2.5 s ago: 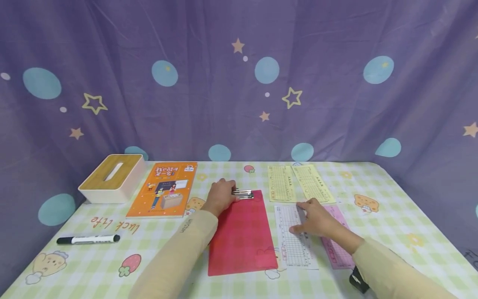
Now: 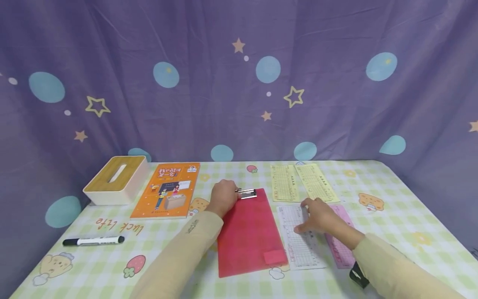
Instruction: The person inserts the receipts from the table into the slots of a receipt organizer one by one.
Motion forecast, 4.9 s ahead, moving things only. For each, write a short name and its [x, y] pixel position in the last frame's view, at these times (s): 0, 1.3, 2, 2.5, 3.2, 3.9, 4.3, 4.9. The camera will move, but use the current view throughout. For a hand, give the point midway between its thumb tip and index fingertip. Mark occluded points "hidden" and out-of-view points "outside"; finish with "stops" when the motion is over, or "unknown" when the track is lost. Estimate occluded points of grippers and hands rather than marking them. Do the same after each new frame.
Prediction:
red clipboard with metal clip: [249, 230] [249, 230] [249, 230] [249, 230] [249, 230] [242, 233] [229, 235] [227, 236]
white receipt: [300, 238] [303, 238] [305, 237] [302, 236] [318, 228] [285, 223] [264, 232] [262, 236]
right hand: [293, 219] [296, 217] [299, 218] [300, 222] [304, 207] [271, 215] [252, 223] [251, 226]

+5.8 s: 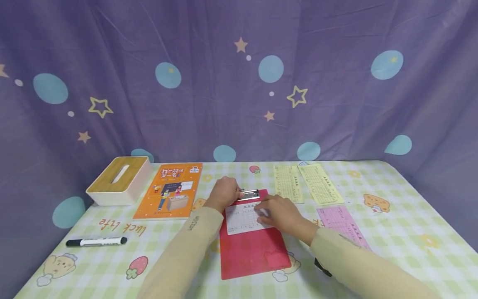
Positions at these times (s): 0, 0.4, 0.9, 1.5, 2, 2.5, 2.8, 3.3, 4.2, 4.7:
white receipt: [252, 218] [249, 212] [248, 212] [248, 207] [247, 208] stops
right hand: [251, 217] [249, 211] [248, 209] [248, 206] [248, 207] [246, 208] [246, 209] [242, 212] [241, 216] [242, 216]

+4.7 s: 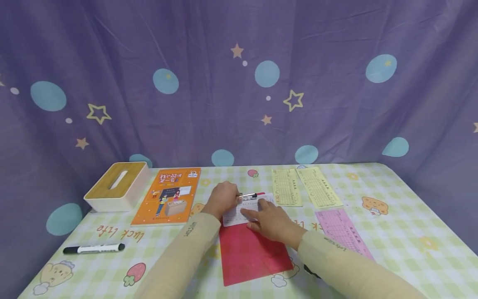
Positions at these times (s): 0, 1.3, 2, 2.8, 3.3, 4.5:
pink receipt: [344, 233] [344, 233] [344, 233] [344, 233] [344, 233] [348, 241]
right hand: [240, 220] [238, 220] [240, 219] [272, 207] [312, 200] [337, 226]

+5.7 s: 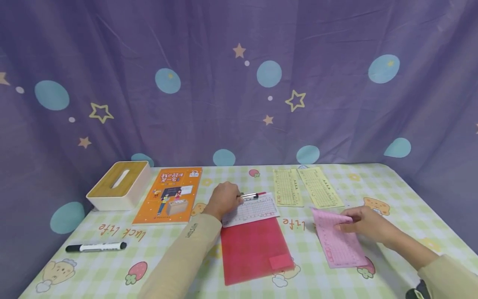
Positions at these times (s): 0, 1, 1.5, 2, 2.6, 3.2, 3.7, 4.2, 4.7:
red clipboard with metal clip: [253, 238] [253, 239] [255, 254] [256, 256] [258, 256] [256, 247] [256, 243] stops
pink receipt: [338, 238] [288, 216] [261, 227] [252, 229] [251, 230] [250, 221] [248, 216] [248, 215] [248, 212]
right hand: [332, 228] [276, 206] [247, 216] [239, 216] [254, 217] [251, 210] [252, 205] stops

